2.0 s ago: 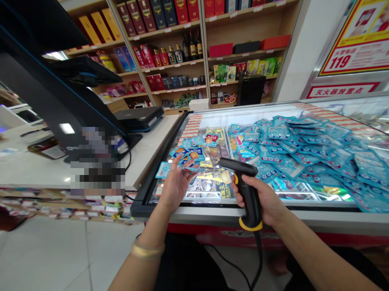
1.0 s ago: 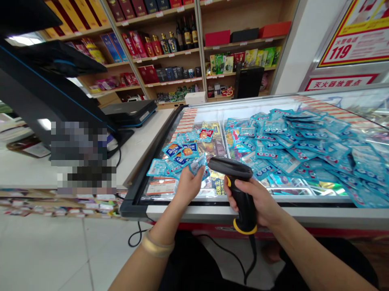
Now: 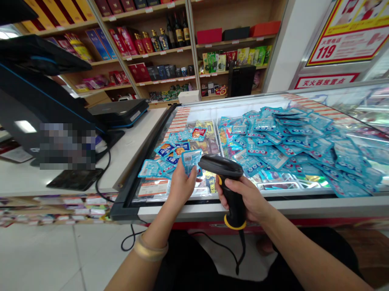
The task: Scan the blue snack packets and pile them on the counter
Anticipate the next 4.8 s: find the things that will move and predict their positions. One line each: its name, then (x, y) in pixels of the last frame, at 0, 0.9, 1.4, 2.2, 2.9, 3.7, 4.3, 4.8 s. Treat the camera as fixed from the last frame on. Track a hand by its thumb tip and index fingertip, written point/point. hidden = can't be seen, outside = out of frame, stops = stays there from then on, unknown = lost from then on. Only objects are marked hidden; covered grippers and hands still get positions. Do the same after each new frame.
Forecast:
black and yellow barcode scanner: (231, 186) (372, 153) (363, 151) (241, 181) (241, 181) (239, 186) (322, 161) (372, 156)
blue snack packet: (192, 160) (285, 112) (279, 112) hidden hidden hidden hidden hidden
blue snack packet: (149, 169) (149, 169) (149, 169) (146, 167) (165, 153) (199, 159) (265, 118) (291, 117)
left hand: (197, 167)/(191, 159) (296, 117)/(290, 114) (274, 116)/(268, 108) (167, 170)/(151, 161) (171, 158)/(158, 152) (197, 166)/(196, 157) (252, 124)/(251, 106) (292, 123)/(283, 113)
right hand: (222, 182)/(218, 188) (386, 136)/(359, 141) (369, 135)/(350, 139) (236, 172)/(229, 175) (236, 172)/(229, 176) (232, 179)/(226, 184) (326, 152)/(304, 153) (382, 143)/(358, 146)

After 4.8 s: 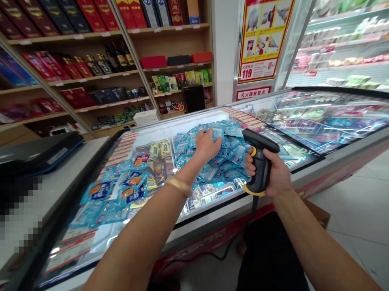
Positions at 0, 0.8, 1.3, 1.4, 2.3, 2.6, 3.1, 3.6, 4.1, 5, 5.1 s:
black and yellow barcode scanner: (260, 160) (185, 199) (181, 205) (181, 205) (173, 217) (175, 214) (236, 178) (255, 172) (242, 176) (177, 211) (176, 212)
blue snack packet: (132, 195) (133, 192) (129, 197) (132, 187) (130, 193) (128, 191) (186, 141) (199, 141) (185, 144) hidden hidden
blue snack packet: hidden hidden hidden hidden hidden hidden (113, 212) (113, 212) (113, 212) (128, 208) (133, 204)
left hand: (220, 138)/(214, 129) (141, 191)/(135, 177) (133, 199)/(140, 191) (126, 196)/(132, 194) (129, 195)/(127, 190) (128, 193)/(125, 189) (186, 143)/(182, 137) (195, 143)/(192, 136) (183, 151)/(180, 139) (127, 204)/(112, 203) (130, 200)/(120, 198)
right hand: (261, 150)/(252, 153) (178, 192)/(176, 195) (175, 197)/(173, 200) (174, 198)/(172, 201) (159, 212)/(166, 217) (162, 207)/(166, 212) (233, 169)/(225, 171) (255, 163)/(245, 165) (240, 167)/(232, 169) (167, 204)/(168, 207) (166, 206)/(167, 208)

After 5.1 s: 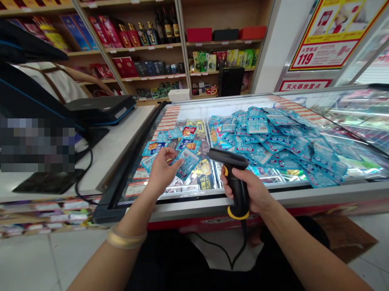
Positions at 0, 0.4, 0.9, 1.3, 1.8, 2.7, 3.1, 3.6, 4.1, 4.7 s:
black and yellow barcode scanner: (236, 178) (234, 181) (233, 181) (263, 168) (335, 153) (263, 161) (230, 175) (229, 179) (228, 180) (237, 174)
blue snack packet: (186, 163) (194, 158) (196, 159) (213, 137) (267, 109) hidden hidden hidden hidden hidden
blue snack packet: (148, 163) (148, 163) (148, 163) (148, 163) (148, 163) (148, 163) (154, 164) (183, 158) (188, 160) (191, 153)
left hand: (184, 160)/(174, 156) (192, 161)/(183, 159) (194, 163)/(185, 162) (212, 137)/(199, 132) (267, 108)/(259, 102) (189, 138)/(184, 133) (161, 168)/(145, 163) (185, 164)/(176, 159) (189, 166)/(185, 161) (191, 158)/(183, 152)
right hand: (230, 169)/(223, 174) (227, 174)/(221, 178) (226, 174)/(221, 181) (261, 159)/(249, 163) (342, 143)/(319, 145) (263, 150)/(250, 154) (223, 166)/(217, 171) (221, 171)/(217, 176) (220, 174)/(216, 180) (233, 165)/(225, 170)

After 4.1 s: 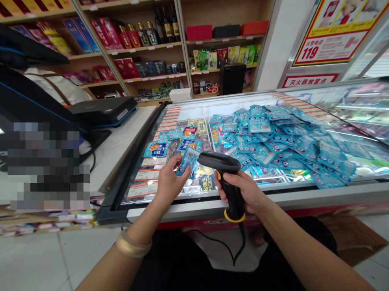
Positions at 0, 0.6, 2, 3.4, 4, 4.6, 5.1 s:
black and yellow barcode scanner: (230, 181) (238, 176) (319, 152) (249, 174) (244, 175) (256, 169) (343, 157)
blue snack packet: (187, 145) (187, 145) (187, 145) (192, 146) (199, 149) (199, 142) (266, 100)
left hand: (190, 166)/(186, 162) (192, 158)/(184, 153) (220, 125)/(218, 117) (193, 147)/(194, 147) (200, 151)/(201, 151) (202, 144)/(202, 141) (269, 103)/(265, 97)
right hand: (222, 175)/(217, 181) (235, 166)/(226, 171) (324, 142)/(303, 144) (243, 160)/(237, 166) (239, 164)/(231, 170) (254, 158)/(244, 164) (353, 145)/(323, 148)

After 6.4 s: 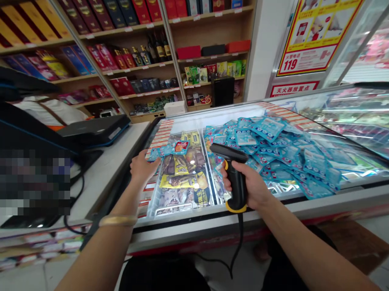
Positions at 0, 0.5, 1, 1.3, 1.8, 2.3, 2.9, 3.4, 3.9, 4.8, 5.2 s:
black and yellow barcode scanner: (235, 173) (206, 164) (209, 167) (206, 173) (205, 174) (248, 152) (260, 157) (229, 153) (209, 159) stops
blue snack packet: (147, 164) (145, 158) (164, 164) (168, 168) (170, 168) (205, 135) (220, 141) hidden hidden hidden hidden
left hand: (164, 159)/(153, 150) (151, 158)/(146, 151) (162, 158)/(164, 152) (167, 162)/(168, 156) (172, 160)/(171, 158) (214, 135)/(203, 131) (216, 140)/(212, 137) (189, 142)/(185, 136) (188, 152)/(183, 151) (178, 148)/(178, 149) (177, 148)/(178, 148)
right hand: (230, 162)/(224, 166) (198, 155)/(197, 160) (201, 157)/(199, 164) (196, 165)/(197, 172) (194, 165)/(196, 172) (240, 142)/(236, 148) (252, 147)/(247, 152) (220, 143)/(217, 149) (201, 149)/(202, 155) (202, 152)/(203, 157) (201, 152)/(203, 158)

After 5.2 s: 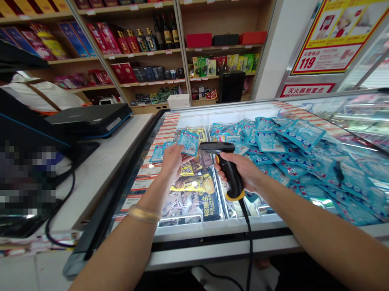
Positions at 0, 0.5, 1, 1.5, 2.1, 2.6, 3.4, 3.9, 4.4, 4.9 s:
black and yellow barcode scanner: (228, 167) (270, 153) (295, 163) (290, 162) (219, 162) (222, 171) (223, 171) (266, 159) (297, 165) (279, 163)
blue snack packet with red front: (188, 143) (213, 138) (221, 139) (228, 140) hidden hidden hidden hidden hidden hidden
blue snack packet: (173, 147) (173, 147) (173, 147) (173, 147) (176, 144) (185, 157) (187, 155) (222, 138) (251, 140) (243, 145)
left hand: (186, 146)/(186, 147) (211, 141)/(211, 132) unknown
right hand: (217, 155)/(218, 162) (262, 139)/(255, 146) (287, 148)/(279, 153) (281, 147)/(272, 153) (209, 150)/(207, 157) (211, 159)/(210, 166) (213, 158)/(210, 166) (259, 144)/(250, 152) (290, 150)/(277, 155) (271, 148)/(261, 154)

